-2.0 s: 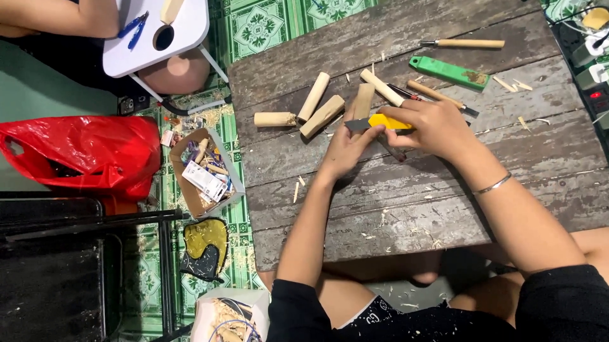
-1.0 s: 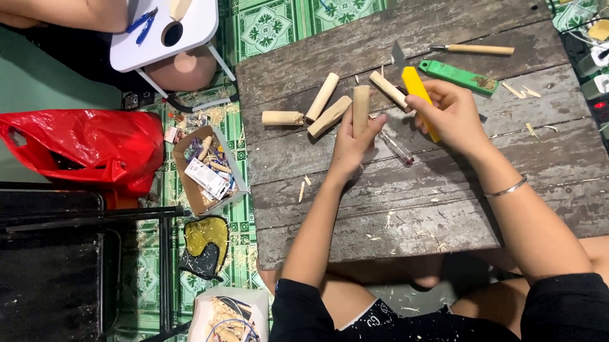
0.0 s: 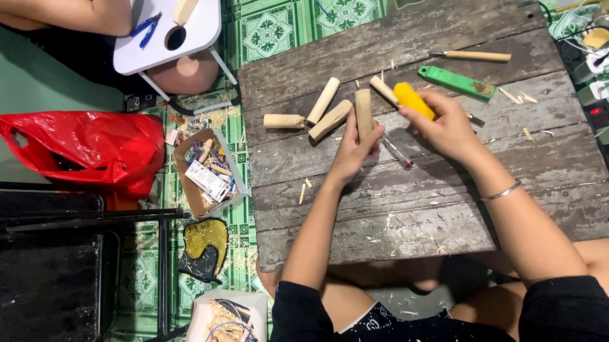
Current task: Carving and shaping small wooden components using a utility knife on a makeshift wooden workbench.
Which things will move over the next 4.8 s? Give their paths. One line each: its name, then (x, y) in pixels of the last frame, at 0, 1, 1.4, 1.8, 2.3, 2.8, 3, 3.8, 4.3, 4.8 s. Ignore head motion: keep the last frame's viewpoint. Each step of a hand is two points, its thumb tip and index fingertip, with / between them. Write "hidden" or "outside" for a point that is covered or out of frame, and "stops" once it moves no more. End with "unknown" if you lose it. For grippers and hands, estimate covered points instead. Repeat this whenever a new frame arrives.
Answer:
yellow utility knife: (412, 100) (395, 127) (398, 117) (403, 124) (398, 123) (403, 125) (403, 131) (405, 131) (400, 128) (397, 134)
squared wooden block: (364, 113) (369, 113) (369, 114) (369, 115) (369, 117) (369, 117) (366, 116) (366, 118) (369, 121) (360, 125)
left hand: (380, 127)/(360, 98) (391, 127)/(364, 97) (396, 116)/(378, 103) (393, 126)/(366, 97) (385, 123)/(370, 97) (384, 125)/(370, 96) (382, 131)/(365, 96) (382, 130)/(366, 97) (387, 131)/(365, 104) (385, 134)/(362, 106)
right hand: (405, 110)/(406, 97) (393, 135)/(390, 118) (394, 124)/(391, 106) (398, 135)/(395, 116) (396, 127)/(392, 110) (399, 127)/(394, 112) (401, 132)/(396, 118) (401, 134)/(400, 119) (397, 134)/(391, 115) (392, 144)/(390, 126)

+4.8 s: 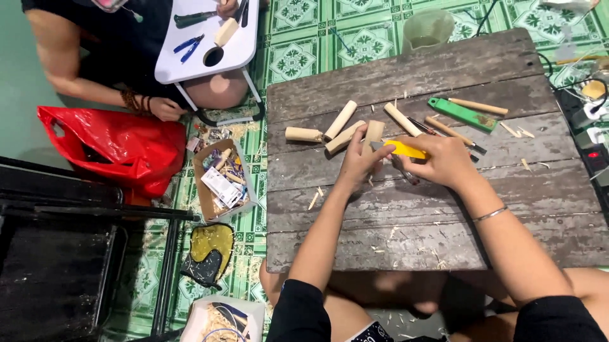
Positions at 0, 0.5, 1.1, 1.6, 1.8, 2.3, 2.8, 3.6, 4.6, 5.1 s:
left hand: (394, 149)/(375, 124) (398, 152)/(378, 119) (392, 148)/(377, 118) (394, 147)/(377, 120) (393, 145)/(375, 120) (393, 143)/(376, 121) (392, 147)/(377, 122) (405, 152)/(386, 116) stops

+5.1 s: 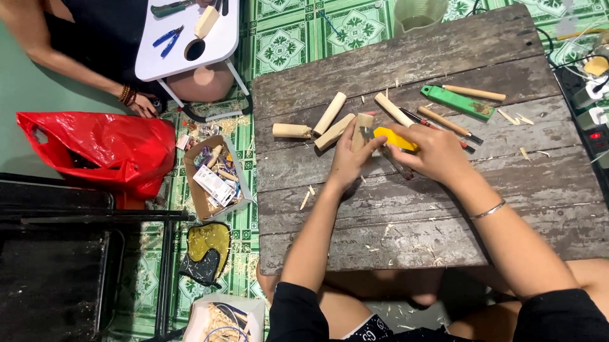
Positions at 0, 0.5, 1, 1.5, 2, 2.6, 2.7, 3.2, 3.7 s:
yellow utility knife: (394, 139) (435, 104) (400, 139) (402, 132) (402, 135) (402, 141) stops
squared wooden block: (362, 133) (360, 134) (371, 128) (369, 133) (370, 131) (372, 129) stops
left hand: (389, 139)/(375, 109) (358, 128)/(356, 109) (384, 143)/(367, 102) (392, 134)/(374, 104) (391, 137)/(372, 103) (393, 145)/(373, 100) stops
right hand: (388, 147)/(388, 129) (427, 112)/(434, 93) (397, 145)/(397, 129) (393, 138)/(393, 121) (397, 143)/(396, 127) (395, 150)/(396, 133) stops

